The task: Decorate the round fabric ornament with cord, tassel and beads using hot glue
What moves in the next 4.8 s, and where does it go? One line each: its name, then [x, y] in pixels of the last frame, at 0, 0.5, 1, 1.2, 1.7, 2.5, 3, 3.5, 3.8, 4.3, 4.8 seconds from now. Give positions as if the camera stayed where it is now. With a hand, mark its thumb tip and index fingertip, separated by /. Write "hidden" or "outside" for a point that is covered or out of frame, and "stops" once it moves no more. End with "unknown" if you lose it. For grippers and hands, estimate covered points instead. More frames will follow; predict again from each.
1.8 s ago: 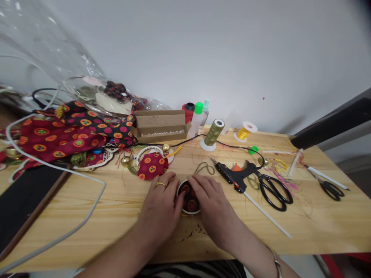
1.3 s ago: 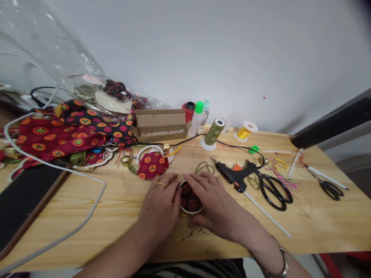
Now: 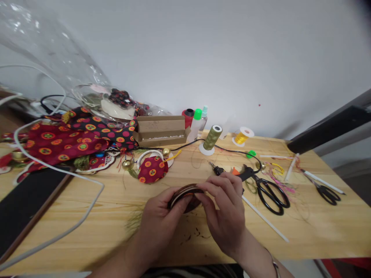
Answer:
round black floral fabric ornament with green cord and tassel: [186, 198] [186, 198] [186, 200] [186, 201] [187, 201] [187, 200] [187, 200] [187, 201] [188, 201] [186, 200] [183, 205]
left hand: [191, 195]/[196, 190] [189, 198]/[198, 191] [187, 201]/[199, 193] [183, 201]/[199, 196] [181, 204]/[196, 198] [176, 205]/[194, 195] [181, 202]/[194, 196] [179, 205]/[196, 198] [178, 207]/[196, 199] [182, 203]/[195, 195] [185, 205]/[195, 196]
right hand: [205, 191]/[198, 189] [204, 191]/[198, 193] [199, 198]/[199, 197] [199, 197]/[200, 198] [201, 196]/[201, 200] [201, 197]/[203, 195] [203, 194]/[202, 197] [206, 194]/[203, 200] [204, 199]/[203, 201] [201, 203]/[201, 196] [198, 202]/[190, 202]

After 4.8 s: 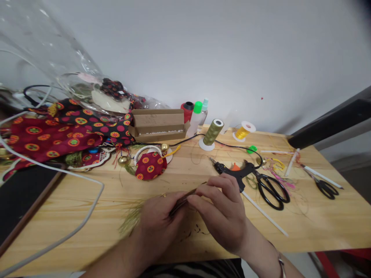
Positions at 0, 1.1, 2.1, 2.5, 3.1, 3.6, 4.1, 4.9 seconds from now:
left hand: [185, 202]/[195, 193] [194, 202]/[197, 186] [187, 201]/[197, 193] stops
right hand: [199, 200]/[190, 200] [204, 188]/[197, 180] [199, 199]/[195, 200] [198, 198]/[194, 199] [203, 201]/[194, 201] [196, 198]/[195, 199] [195, 197]/[196, 199] [198, 202]/[191, 199]

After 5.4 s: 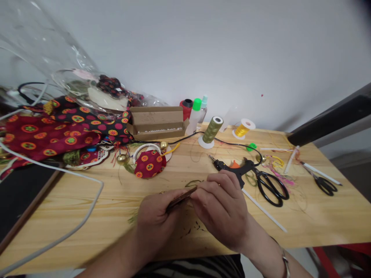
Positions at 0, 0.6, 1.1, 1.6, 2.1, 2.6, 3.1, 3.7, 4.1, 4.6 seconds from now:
left hand: [180, 200]/[196, 192] [182, 195]/[191, 188] [181, 198]/[192, 191] [182, 198]/[193, 191] [182, 199]/[193, 192] [182, 201]/[195, 195] [187, 198]/[196, 197] [188, 199]/[196, 193] [187, 200]/[192, 208] [190, 197]/[193, 191]
right hand: [195, 196]/[194, 198] [198, 192]/[201, 206] [194, 193]/[192, 193] [196, 193]/[194, 195] [197, 193]/[195, 194] [196, 192]/[197, 196] [195, 192]/[194, 191] [193, 197]/[192, 179] [192, 193]/[190, 193] [204, 185]/[196, 173]

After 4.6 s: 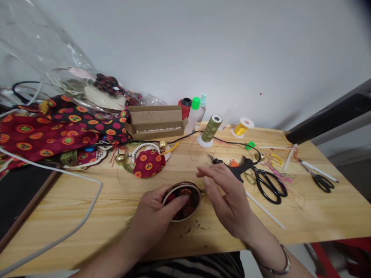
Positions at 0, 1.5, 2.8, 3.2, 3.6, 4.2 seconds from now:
round black floral fabric ornament with green cord and tassel: [182, 202] [185, 207] [187, 212] [188, 215] stops
left hand: [189, 196]/[192, 190] [191, 197]/[195, 189] [192, 201]/[192, 213] [195, 205]/[195, 220] stops
right hand: [203, 184]/[195, 172] [193, 189]/[193, 194] [190, 189]/[189, 195] [188, 193]/[193, 201] [184, 198]/[190, 201] [186, 195]/[191, 200]

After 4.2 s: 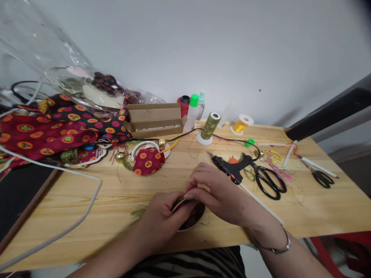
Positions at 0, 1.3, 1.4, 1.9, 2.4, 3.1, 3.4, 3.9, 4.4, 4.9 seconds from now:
round black floral fabric ornament with green cord and tassel: [188, 212] [188, 213] [189, 213] [189, 214] [189, 214] [189, 214] [189, 215] [192, 215] [188, 205] [192, 203]
left hand: [193, 204]/[195, 214] [194, 205]/[198, 214] [194, 204]/[197, 215] [195, 204]/[200, 209] [196, 204]/[197, 211] [196, 203]/[197, 213] [196, 203]/[196, 212] [192, 195]/[195, 213] [183, 185]/[192, 200] [189, 193]/[200, 194]
right hand: [186, 191]/[190, 196] [188, 188]/[191, 196] [185, 193]/[190, 198] [188, 184]/[190, 193] [185, 190]/[189, 196] [184, 191]/[188, 197] [185, 189]/[188, 195] [187, 185]/[188, 192] [191, 190]/[187, 181] [191, 189]/[194, 190]

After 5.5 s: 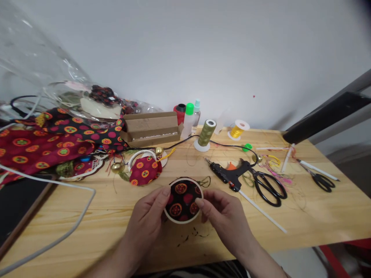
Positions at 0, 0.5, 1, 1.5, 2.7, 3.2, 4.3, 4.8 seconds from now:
round black floral fabric ornament with green cord and tassel: [183, 201] [191, 200] [189, 206] [188, 209] [186, 217] [186, 203] [191, 200] [189, 201]
left hand: [173, 187]/[183, 187] [173, 187]/[175, 183] [175, 190]/[174, 195] [173, 188]/[171, 198] [187, 198]/[189, 200] [174, 186]/[184, 187] [190, 212]/[199, 198] [183, 209]/[194, 194]
right hand: [196, 198]/[195, 203] [199, 191]/[200, 201] [197, 196]/[198, 206] [197, 198]/[197, 207] [191, 196]/[195, 212] [194, 200]/[195, 207] [203, 175]/[198, 168] [200, 171]/[192, 174]

